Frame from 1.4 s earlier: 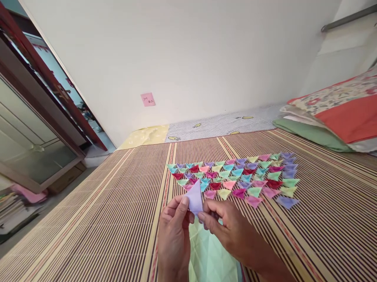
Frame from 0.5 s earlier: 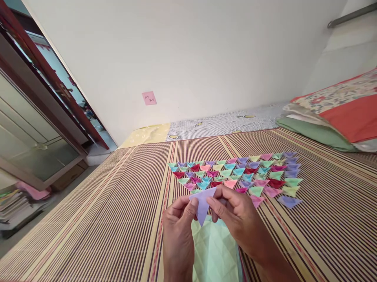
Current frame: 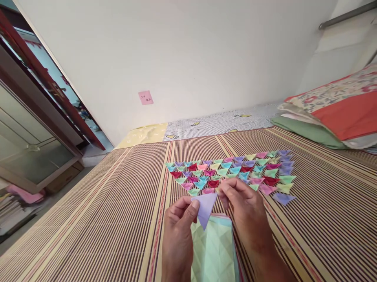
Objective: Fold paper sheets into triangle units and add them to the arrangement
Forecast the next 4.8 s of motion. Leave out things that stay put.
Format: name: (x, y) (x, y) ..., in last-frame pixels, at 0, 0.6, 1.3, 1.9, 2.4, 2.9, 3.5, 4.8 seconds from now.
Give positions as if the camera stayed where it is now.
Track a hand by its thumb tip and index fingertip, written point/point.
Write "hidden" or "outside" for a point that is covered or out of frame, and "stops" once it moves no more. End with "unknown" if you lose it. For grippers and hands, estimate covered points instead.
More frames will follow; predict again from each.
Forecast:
lavender paper being folded: (204, 208) (196, 204) (199, 207) (196, 205) (204, 204) (207, 205) (205, 210) (212, 212)
left hand: (200, 199)/(199, 208) (194, 199)/(193, 199) (196, 195)/(203, 193) (200, 199)/(190, 184) (197, 198)/(193, 199) (217, 210)/(214, 208) (201, 201)/(203, 215) (210, 205)/(209, 227)
right hand: (222, 182)/(222, 196) (201, 200)/(200, 207) (208, 196)/(193, 200) (208, 203)/(194, 192) (207, 193)/(203, 200) (207, 191)/(207, 203) (205, 195)/(205, 205) (209, 190)/(213, 205)

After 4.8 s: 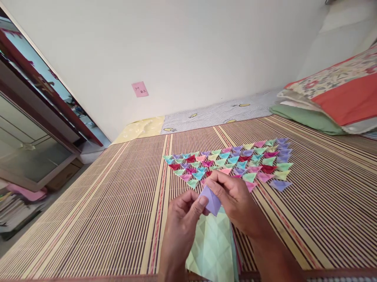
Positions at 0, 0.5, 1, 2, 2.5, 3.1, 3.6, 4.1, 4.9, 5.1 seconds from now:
lavender paper being folded: (209, 201) (200, 196) (197, 195) (192, 197) (193, 200) (193, 201) (195, 200) (196, 199) stops
left hand: (207, 194)/(206, 215) (195, 188)/(190, 200) (192, 191)/(188, 189) (185, 188)/(184, 188) (187, 206)/(186, 189) (189, 204)/(188, 192) (188, 194)/(191, 191) (189, 192)/(191, 195) (199, 193)/(196, 192) (196, 191)/(198, 196)
right hand: (206, 180)/(210, 195) (199, 186)/(200, 194) (201, 185)/(197, 183) (198, 206)/(190, 192) (204, 205)/(191, 192) (197, 198)/(188, 203) (194, 192)/(196, 203) (197, 190)/(198, 194) (200, 184)/(200, 188) (200, 186)/(196, 186)

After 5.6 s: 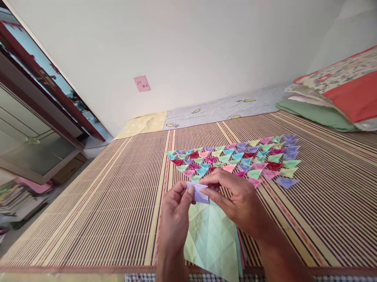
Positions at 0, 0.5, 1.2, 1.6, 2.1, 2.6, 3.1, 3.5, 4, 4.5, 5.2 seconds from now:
lavender paper being folded: (199, 193) (199, 192) (200, 194) (202, 200) (204, 199) (201, 195) (201, 195) (198, 191) (197, 186) (196, 188) (206, 188)
left hand: (195, 185)/(199, 192) (195, 184)/(200, 195) (202, 189)/(199, 183) (199, 190)/(198, 195) (201, 191)/(197, 194) (199, 189)/(195, 188) (204, 190)/(202, 191) (191, 184)/(194, 187) (194, 184)/(190, 185) (189, 183)/(185, 188) (201, 183)/(203, 189)
right hand: (204, 188)/(199, 186) (204, 184)/(210, 192) (204, 186)/(211, 194) (203, 190)/(209, 197) (205, 189)/(210, 195) (203, 186)/(209, 198) (202, 185)/(205, 194) (202, 185)/(205, 192) (205, 180)/(206, 189) (203, 182)/(205, 192) (207, 179)/(208, 190)

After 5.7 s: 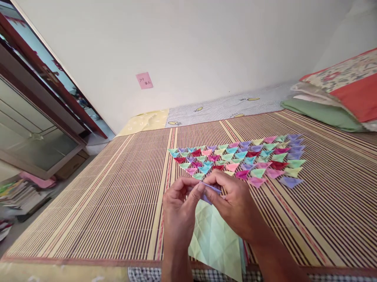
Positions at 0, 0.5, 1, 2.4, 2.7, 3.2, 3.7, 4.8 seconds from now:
lavender paper being folded: (206, 191) (202, 191) (204, 188) (210, 180) (206, 178) (207, 178) (205, 179) (204, 186)
left hand: (203, 182)/(202, 186) (197, 182)/(196, 186) (200, 184)/(198, 178) (204, 188)/(205, 179) (200, 184)/(195, 174) (197, 184)/(200, 176) (195, 183)/(195, 179) (200, 183)/(200, 184)
right hand: (201, 183)/(205, 194) (207, 182)/(207, 194) (206, 183)/(209, 191) (212, 173)/(218, 174) (213, 174)/(217, 174) (214, 175)/(211, 175) (210, 176)/(210, 185) (206, 178)/(204, 175)

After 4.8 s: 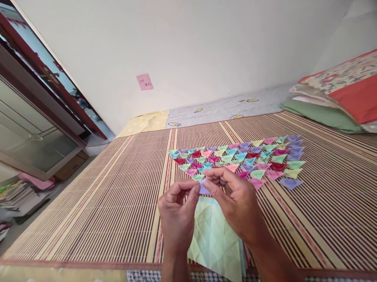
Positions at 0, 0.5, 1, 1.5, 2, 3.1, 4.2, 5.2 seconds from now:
lavender paper being folded: (204, 188) (206, 190) (207, 190) (199, 187) (202, 188) (196, 188) (205, 188) (208, 187)
left hand: (200, 185)/(200, 185) (211, 192)/(205, 191) (205, 187)/(205, 197) (195, 182)/(194, 194) (199, 181)/(203, 195) (190, 180)/(190, 187) (202, 179)/(205, 179) (219, 187)/(217, 195)
right hand: (206, 179)/(203, 176) (209, 178)/(206, 184) (209, 177)/(203, 185) (200, 183)/(203, 198) (201, 181)/(203, 193) (199, 185)/(199, 188) (211, 181)/(197, 182) (210, 175)/(209, 185)

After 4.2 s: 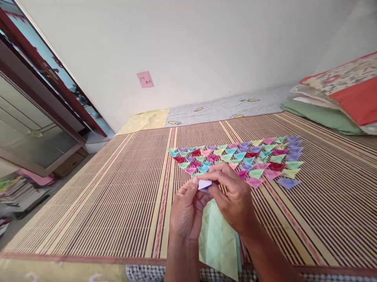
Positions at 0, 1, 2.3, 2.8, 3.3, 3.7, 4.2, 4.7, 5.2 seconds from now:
lavender paper being folded: (204, 186) (207, 185) (213, 182) (216, 183) (205, 183) (199, 183) (198, 182) stops
left hand: (201, 177)/(204, 177) (217, 185)/(215, 193) (218, 182)/(220, 197) (211, 181)/(209, 178) (204, 189)/(204, 182) (199, 186)/(199, 180) (196, 182)/(197, 182) (196, 180)/(195, 179) (197, 180)/(193, 171)
right hand: (210, 179)/(196, 180) (209, 174)/(208, 183) (210, 168)/(213, 178) (213, 171)/(214, 181) (210, 178)/(205, 175) (205, 184)/(201, 182) (202, 180)/(203, 186) (201, 179)/(203, 185) (201, 177)/(203, 176)

